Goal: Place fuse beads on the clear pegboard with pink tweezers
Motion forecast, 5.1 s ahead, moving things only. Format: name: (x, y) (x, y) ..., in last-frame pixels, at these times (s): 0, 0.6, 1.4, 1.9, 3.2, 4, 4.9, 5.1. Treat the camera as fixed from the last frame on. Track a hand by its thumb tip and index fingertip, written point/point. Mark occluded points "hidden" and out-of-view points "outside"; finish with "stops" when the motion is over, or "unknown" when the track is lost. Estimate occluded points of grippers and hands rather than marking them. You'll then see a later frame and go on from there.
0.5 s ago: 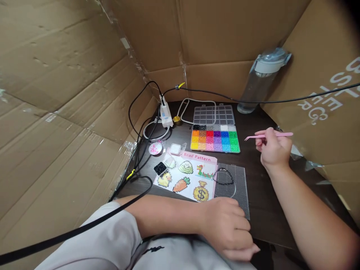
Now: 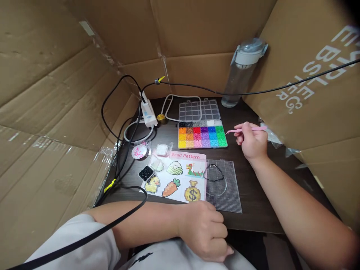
pink tweezers: (246, 130) (244, 132) (235, 132) (233, 148) (234, 167) stops
left hand: (234, 257)/(212, 243) (224, 246)/(240, 230) (224, 239)/(232, 214) (224, 233)/(228, 213) (225, 229)/(226, 216) stops
right hand: (245, 121)/(236, 128) (240, 125)/(233, 129) (230, 127)/(226, 131) (225, 147)/(220, 148) (227, 167)/(222, 164) (226, 165)/(220, 163) stops

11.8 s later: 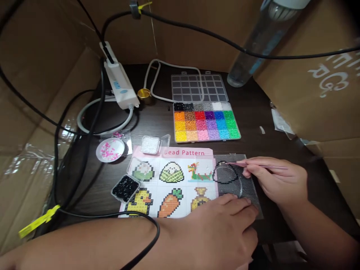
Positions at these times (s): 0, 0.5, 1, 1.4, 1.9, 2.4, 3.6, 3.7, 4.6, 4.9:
pink tweezers: (258, 166) (258, 165) (258, 166) (257, 165) (258, 165) (256, 166) (261, 161) (261, 161) (257, 157) (257, 156)
right hand: (245, 163)/(240, 162) (246, 163)/(242, 162) (246, 163)/(243, 162) (248, 163)/(241, 163) (248, 163)/(241, 162) (246, 163)/(240, 163) (253, 160)/(250, 159) unknown

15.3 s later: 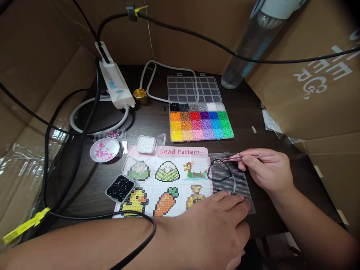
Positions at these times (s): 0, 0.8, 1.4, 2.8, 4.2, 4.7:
pink tweezers: (247, 157) (245, 158) (242, 159) (243, 157) (254, 150) (253, 147)
right hand: (242, 156)/(238, 156) (238, 157)/(234, 156) (233, 159)/(228, 159) (233, 156)/(229, 157) (256, 147)/(250, 147) (256, 145)/(250, 143)

